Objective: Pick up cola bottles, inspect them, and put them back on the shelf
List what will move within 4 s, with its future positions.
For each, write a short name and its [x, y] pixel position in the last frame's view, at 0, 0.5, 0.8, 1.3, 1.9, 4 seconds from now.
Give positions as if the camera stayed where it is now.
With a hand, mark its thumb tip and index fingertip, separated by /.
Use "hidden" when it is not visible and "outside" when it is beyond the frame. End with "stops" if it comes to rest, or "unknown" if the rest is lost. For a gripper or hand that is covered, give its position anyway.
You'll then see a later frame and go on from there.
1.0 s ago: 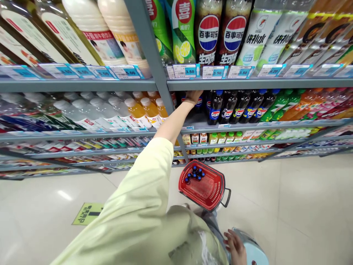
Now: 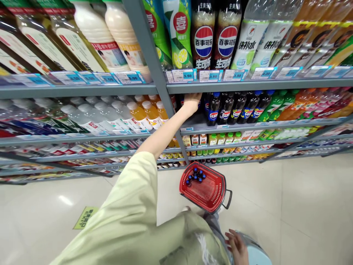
Pepsi bottle with blue cap and label: [214, 110] [215, 108] [213, 108] [212, 105] [211, 101] [208, 101]
left hand: [199, 102]/[203, 90] [222, 117]/[223, 96] [218, 114]/[220, 96] [227, 111]/[218, 92] [227, 103]/[214, 90] [215, 103]/[213, 91]
right hand: [231, 235]/[229, 231] [235, 242]/[232, 238] [235, 246]/[232, 243] [235, 244]/[232, 241] [234, 239]/[230, 238] [233, 190]/[229, 190]

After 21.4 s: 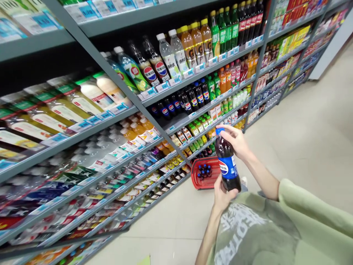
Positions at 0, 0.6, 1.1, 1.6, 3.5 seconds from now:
Pepsi bottle with blue cap and label: [227, 162] [234, 165] [233, 161] [231, 164] [209, 149]
left hand: [238, 191]/[230, 174] [246, 199]/[238, 179] [241, 194]/[225, 175] [219, 187]/[244, 188] [211, 167]/[204, 161]
right hand: [220, 133]/[216, 129] [231, 132]/[220, 130] [237, 130]/[231, 125] [234, 128]/[225, 126] [204, 134]/[205, 138]

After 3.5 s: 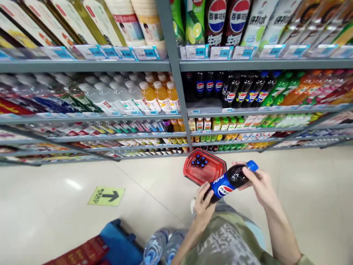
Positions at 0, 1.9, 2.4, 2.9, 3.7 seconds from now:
Pepsi bottle with blue cap and label: [229, 183] [190, 91] stops
left hand: [215, 195]/[213, 189] [190, 200]/[193, 198] [191, 201]/[194, 199] stops
right hand: [241, 169]/[235, 168] [189, 84]/[193, 77] [182, 79]/[184, 76] [185, 83]/[190, 78] [185, 101]/[192, 97]

